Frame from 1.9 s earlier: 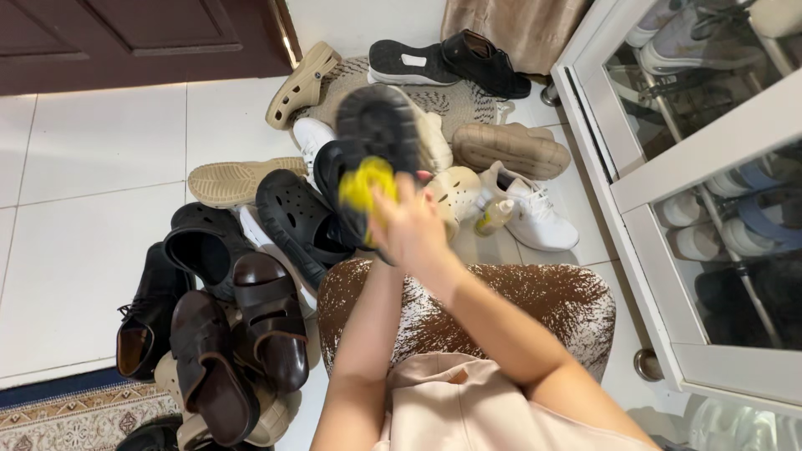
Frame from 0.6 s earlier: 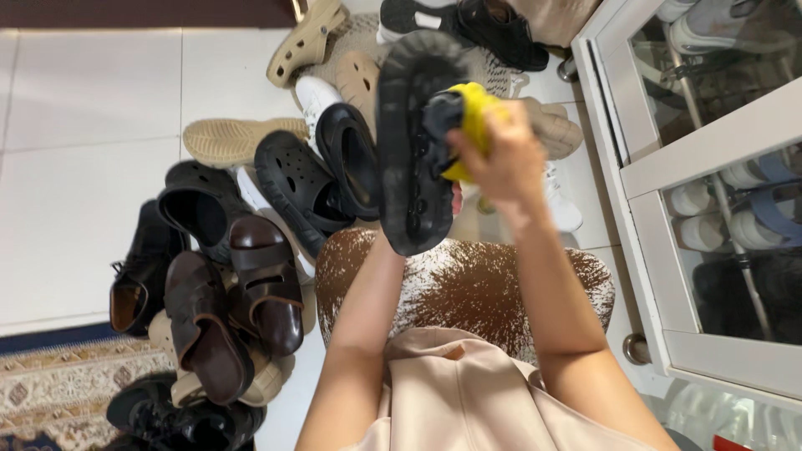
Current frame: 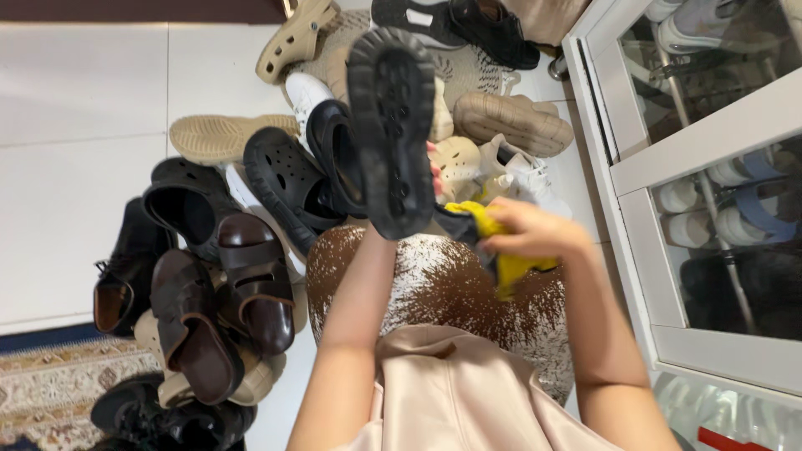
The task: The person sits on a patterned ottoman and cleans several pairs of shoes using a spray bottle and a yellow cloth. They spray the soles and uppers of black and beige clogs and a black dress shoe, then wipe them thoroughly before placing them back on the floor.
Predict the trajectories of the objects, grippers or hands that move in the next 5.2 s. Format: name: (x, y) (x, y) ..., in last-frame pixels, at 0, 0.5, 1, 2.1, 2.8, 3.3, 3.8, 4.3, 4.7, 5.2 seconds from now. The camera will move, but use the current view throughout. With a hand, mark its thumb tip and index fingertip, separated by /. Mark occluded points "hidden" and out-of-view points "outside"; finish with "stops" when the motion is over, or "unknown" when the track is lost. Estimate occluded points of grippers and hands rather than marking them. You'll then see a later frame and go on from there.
black thick-soled flip-flop: (392, 133) (391, 120) (417, 135) (427, 131) (425, 131) (427, 132) (428, 129) (413, 127) (409, 127) (411, 120)
yellow and grey cloth: (495, 242) (472, 256) stops
small yellow spray bottle: hidden (491, 182) (499, 185) (506, 181) (493, 184) (504, 143) (503, 116) (482, 181) (490, 197) (457, 211)
left hand: (387, 148)/(431, 141) (401, 139)/(426, 134) (423, 146)/(447, 148) (425, 145)/(457, 154) (420, 151)/(454, 152) (414, 147)/(459, 153) (412, 140)/(456, 147) (411, 140)/(441, 136) stops
right hand: (481, 260)/(484, 244) (478, 184)/(503, 157) (512, 155)/(521, 126) (478, 155)/(481, 127) (465, 159)/(463, 137) (481, 104)/(486, 79) (472, 75)/(478, 49) (451, 175)/(447, 152) (475, 163)/(487, 142) (428, 194)/(430, 172)

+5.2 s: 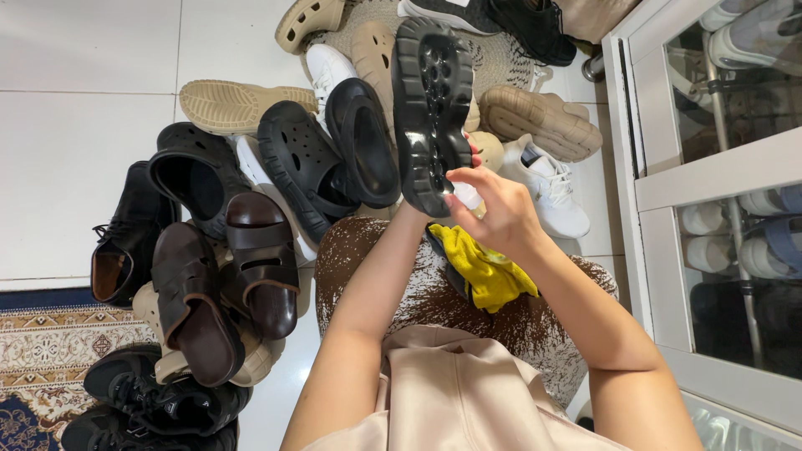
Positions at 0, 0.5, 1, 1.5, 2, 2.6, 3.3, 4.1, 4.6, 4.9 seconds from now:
black thick-soled flip-flop: (432, 115) (424, 117) (416, 115) (404, 116) (438, 87) (454, 133) (426, 129) (414, 138) (446, 150) (410, 137)
yellow and grey cloth: (484, 269) (484, 269) (484, 269) (480, 267) (426, 149) (520, 95) (466, 91) (441, 106) (552, 95) (444, 142)
small yellow spray bottle: (480, 219) (499, 235) (526, 185) (522, 196) (515, 211) stops
left hand: (433, 135)/(462, 134) (431, 139)/(458, 133) (420, 138)/(451, 128) (412, 131)/(442, 124) (404, 146)/(430, 128) (434, 138)/(463, 126) (413, 136)/(438, 120) (413, 126)/(437, 110) (437, 137)/(463, 126) (408, 124)/(427, 108)
right hand: (448, 197)/(453, 175) (471, 215)/(476, 193) (527, 153)/(546, 131) (478, 249)/(483, 213) (417, 181)/(426, 129) (505, 126)/(523, 79) (448, 128)/(447, 77) (436, 139)/(429, 107) (549, 101)/(555, 44) (442, 177)/(440, 145)

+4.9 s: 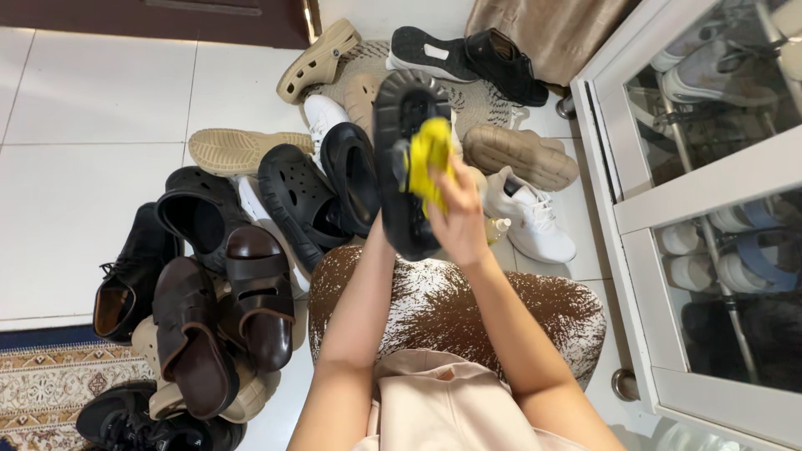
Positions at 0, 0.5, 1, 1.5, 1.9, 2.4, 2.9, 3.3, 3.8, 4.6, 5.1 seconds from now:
black thick-soled flip-flop: (403, 163) (472, 176) (407, 132) (401, 125) (439, 128) (424, 117) (435, 131) (431, 132) (411, 135) (414, 127) (397, 135)
yellow and grey cloth: (427, 160) (524, 120) (454, 226) (407, 136) (460, 182) (434, 224) (461, 215) (480, 179) (439, 203) (413, 194) (434, 220)
left hand: (401, 151)/(419, 136) (451, 170)/(445, 148) (390, 143)/(383, 133) (389, 146)/(372, 130) (453, 163)/(405, 123) (431, 158)/(387, 121) (414, 162)/(423, 143) (422, 163)/(445, 150) (394, 163)/(426, 150) (398, 158)/(428, 151) (377, 155)/(407, 140)
right hand: (432, 197)/(429, 168) (517, 138)/(544, 107) (478, 237)/(466, 221) (421, 186)/(414, 165) (464, 190)/(468, 160) (447, 228)/(441, 213) (431, 230)/(452, 181) (483, 120)/(511, 81) (425, 238)/(416, 210) (398, 234)/(397, 206) (434, 242)/(415, 223)

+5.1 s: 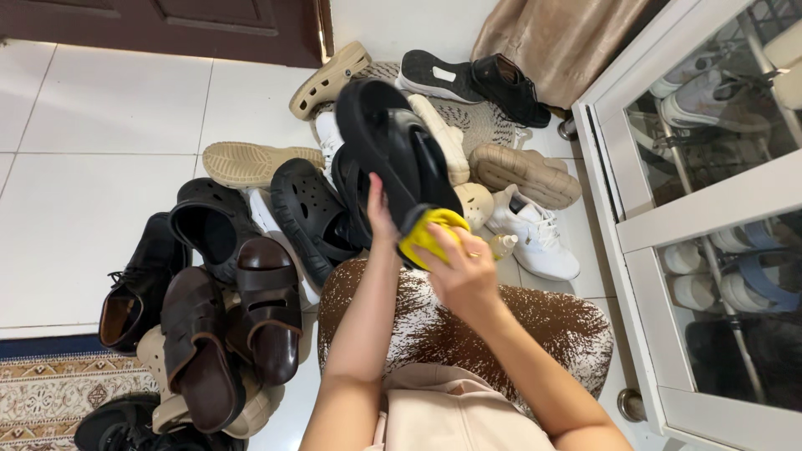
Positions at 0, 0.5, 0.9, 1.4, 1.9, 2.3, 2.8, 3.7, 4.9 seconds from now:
black thick-soled flip-flop: (395, 157) (370, 147) (396, 156) (413, 187) (357, 178) (379, 171) (424, 174) (444, 225) (432, 164)
yellow and grey cloth: (432, 236) (402, 160) (509, 243) (510, 227) (398, 190) (426, 204) (469, 198) (502, 182) (516, 181)
left hand: (375, 175)/(404, 161) (368, 179)/(398, 165) (375, 172)/(381, 157) (386, 182)/(391, 180) (348, 196)/(372, 182) (378, 191)/(390, 190) (411, 195)/(427, 191) (468, 230)/(449, 185) (439, 192)/(390, 152)
right hand: (432, 258)/(414, 238) (376, 203)/(399, 153) (507, 216)/(503, 200) (551, 216)/(548, 199) (402, 224)/(416, 200) (416, 244)/(418, 223) (457, 132)/(447, 106) (433, 195)/(432, 162) (548, 175)/(538, 157)

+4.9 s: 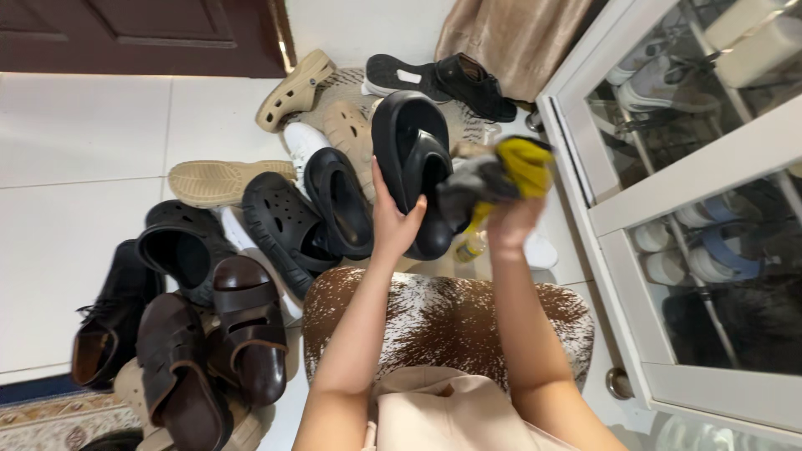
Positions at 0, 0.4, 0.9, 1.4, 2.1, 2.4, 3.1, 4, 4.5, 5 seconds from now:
black thick-soled flip-flop: (415, 169) (436, 155) (391, 160) (418, 180) (427, 169) (429, 183) (192, 214) (171, 291) (159, 261) (229, 189)
black thick-soled flip-flop: (338, 202) (338, 202) (338, 202) (338, 202) (338, 202) (338, 202) (308, 196) (321, 204) stops
yellow and grey cloth: (499, 182) (450, 228) (420, 272) (420, 162) (484, 168) (503, 137) (350, 198) (245, 229) (207, 312) (239, 289)
left hand: (423, 197)/(373, 160) (433, 204)/(386, 153) (392, 189)/(359, 156) (438, 221)/(386, 161) (426, 205)/(387, 154) (407, 193)/(393, 165) (201, 212)/(138, 213) (284, 247)/(221, 236) (190, 284)/(156, 309) (276, 275)/(264, 310)
right hand: (530, 174)/(519, 156) (424, 217)/(430, 184) (446, 286)/(435, 280) (428, 177)/(453, 142) (504, 172)/(500, 162) (490, 143)/(474, 136) (323, 196)/(340, 186) (279, 219)/(257, 216) (197, 259)/(181, 230) (256, 198)/(254, 176)

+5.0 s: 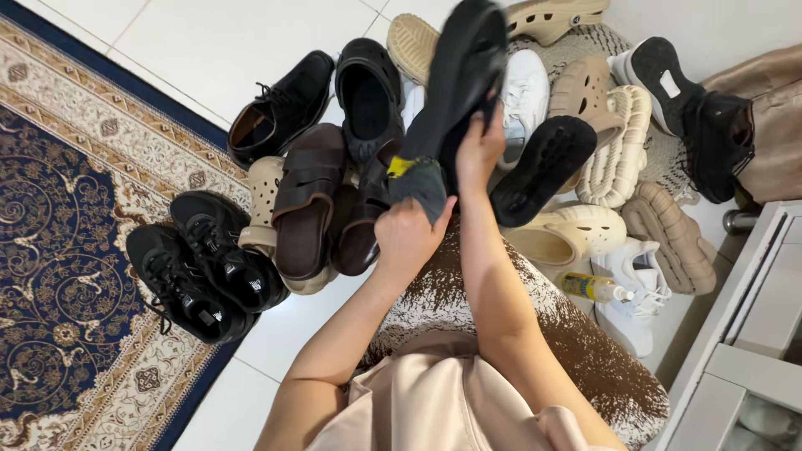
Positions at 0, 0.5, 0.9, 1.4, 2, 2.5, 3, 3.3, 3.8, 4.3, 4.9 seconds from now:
black thick-soled flip-flop: (459, 88) (364, 172) stops
yellow and grey cloth: (416, 184) (449, 121) (592, 149) (505, 151) (772, 203) outside outside (602, 277) (584, 221) (588, 279) (574, 303)
small yellow spray bottle: (593, 288) (593, 288) (593, 288) (593, 288) (593, 288) (593, 288) (593, 288) (593, 288) (593, 288) (651, 310) (645, 346)
beige clog with heel strap: (414, 48) (414, 48) (414, 48) (438, 66) (645, 137) (668, 239) (630, 235) (630, 186) (603, 185) (625, 227) (618, 257)
left hand: (454, 198)/(418, 216) (461, 131)/(470, 137) (410, 59)/(399, 80) (424, 60)/(392, 84) (642, 212)/(655, 205) (658, 236)/(674, 219) (634, 240)/(636, 228) (626, 197)/(604, 164) (593, 201)/(586, 167) (607, 264)/(614, 214) (595, 297)/(621, 261)
right hand: (479, 115)/(492, 92) (451, 164)/(483, 124) (629, 148)/(624, 137) (521, 136)/(527, 127) (716, 204)/outside (702, 256)/(753, 252) (731, 196)/(758, 181) (621, 286)/(622, 272) (617, 307)/(678, 302) (672, 315)/(682, 301) (635, 326)/(694, 313)

